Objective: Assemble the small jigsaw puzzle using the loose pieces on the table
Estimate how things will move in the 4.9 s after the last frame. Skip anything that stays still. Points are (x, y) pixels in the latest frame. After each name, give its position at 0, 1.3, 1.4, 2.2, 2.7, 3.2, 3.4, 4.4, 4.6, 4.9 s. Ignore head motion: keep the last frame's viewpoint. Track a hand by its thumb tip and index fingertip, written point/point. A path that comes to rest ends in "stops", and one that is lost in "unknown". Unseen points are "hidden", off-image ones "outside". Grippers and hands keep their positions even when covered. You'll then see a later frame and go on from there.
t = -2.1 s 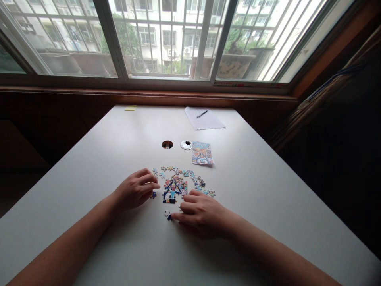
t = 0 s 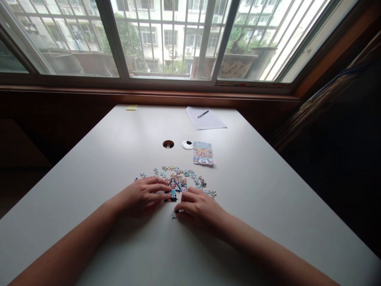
white and navy puzzle piece: (175, 214) (179, 207) (181, 205) stops
left hand: (161, 201)/(172, 199) (160, 200)/(172, 199) (161, 200)/(173, 199) (164, 201)/(175, 199) (166, 201)/(180, 198) (167, 201)/(180, 197) (166, 200)/(179, 198) (149, 178)/(157, 178) (155, 187)/(163, 189) (160, 200)/(172, 199)
right hand: (178, 213)/(177, 213) (182, 206)/(184, 210) (184, 198)/(185, 200) (179, 193)/(178, 195) (188, 188)/(185, 188) (183, 193)/(183, 192) (183, 193)/(183, 192) (191, 191)/(192, 193) (184, 211)/(184, 204) (184, 206)/(183, 202)

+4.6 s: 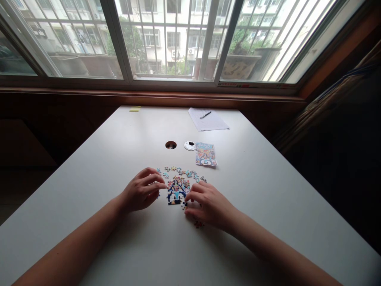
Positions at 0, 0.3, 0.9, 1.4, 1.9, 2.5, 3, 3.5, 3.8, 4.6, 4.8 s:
left hand: (158, 188)/(167, 189) (163, 200)/(176, 200) (164, 205)/(177, 204) (165, 204)/(177, 204) (165, 204)/(177, 204) (165, 203)/(177, 203) (166, 203)/(177, 203) (166, 204)/(177, 203) (165, 204)/(177, 203) (165, 204)/(177, 203) (165, 201)/(176, 200)
right hand: (187, 212)/(187, 204) (188, 207)/(186, 203) (186, 203)/(187, 201) (188, 201)/(187, 202) (187, 197)/(190, 198) (189, 202)/(187, 202) stops

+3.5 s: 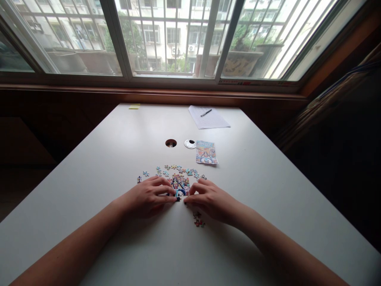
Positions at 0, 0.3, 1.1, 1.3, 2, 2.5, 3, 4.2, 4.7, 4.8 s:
left hand: (166, 202)/(178, 202) (165, 202)/(178, 202) (165, 202)/(177, 202) (165, 200)/(176, 199) (164, 198)/(175, 198) (164, 198)/(175, 198) (172, 203)/(183, 199) (145, 165)/(151, 165) stops
right hand: (191, 203)/(184, 204) (191, 201)/(188, 201) (190, 204)/(188, 202) (190, 203)/(189, 203) (186, 199)/(186, 197) (184, 199)/(186, 199) (187, 201)/(190, 204) (206, 179)/(203, 180) (219, 171)/(215, 172) (220, 171)/(216, 173)

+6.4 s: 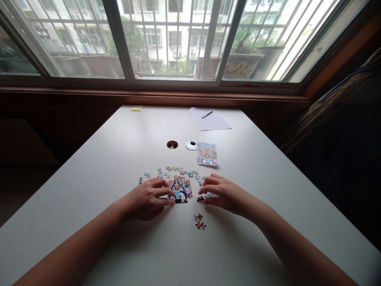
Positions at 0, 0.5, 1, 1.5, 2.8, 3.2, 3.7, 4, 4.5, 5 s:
dark blue and pink puzzle piece: (200, 199) (197, 199) (192, 200) stops
left hand: (163, 204)/(175, 205) (164, 204)/(176, 205) (165, 204)/(176, 205) (171, 207)/(185, 202) (175, 208)/(190, 202) stops
right hand: (203, 202)/(199, 197) (198, 200)/(196, 200) (196, 202)/(193, 198) (197, 200)/(194, 198) (195, 199)/(194, 198) (200, 196)/(196, 200) (199, 202)/(193, 205) (201, 204)/(194, 205) (201, 202)/(195, 204) (213, 175)/(209, 176)

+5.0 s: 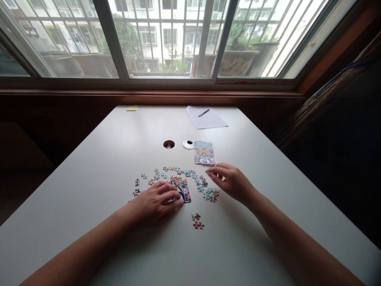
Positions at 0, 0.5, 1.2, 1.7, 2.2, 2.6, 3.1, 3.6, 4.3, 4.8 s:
colorful puzzle reference picture card: (204, 153) (204, 153) (201, 153) (201, 153) (199, 160) (199, 159) (198, 159) (200, 153) stops
right hand: (210, 174)/(206, 175) (217, 161)/(216, 156) (212, 162)/(211, 159) (212, 165)/(208, 163) (213, 169)/(210, 169) (216, 166)/(212, 162) (212, 168)/(212, 164) (215, 165)/(214, 162) stops

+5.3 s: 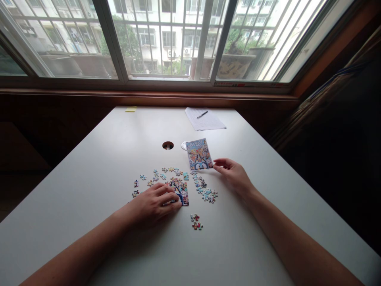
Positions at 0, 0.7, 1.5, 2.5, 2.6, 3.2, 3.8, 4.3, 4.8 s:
left hand: (171, 209)/(183, 206) (172, 209)/(182, 206) (172, 209)/(182, 206) (151, 181)/(159, 180) (147, 178)/(155, 176) (135, 171)/(143, 168) (137, 179)/(142, 180) (137, 188)/(142, 189) (144, 191)/(151, 189)
right hand: (214, 165)/(214, 163) (214, 166)/(214, 163) (215, 166)/(214, 163) (219, 164)/(218, 163) (219, 164)/(218, 163) (205, 183)/(203, 186) (204, 198)/(202, 201) (203, 204)/(201, 207) (207, 203)/(203, 205)

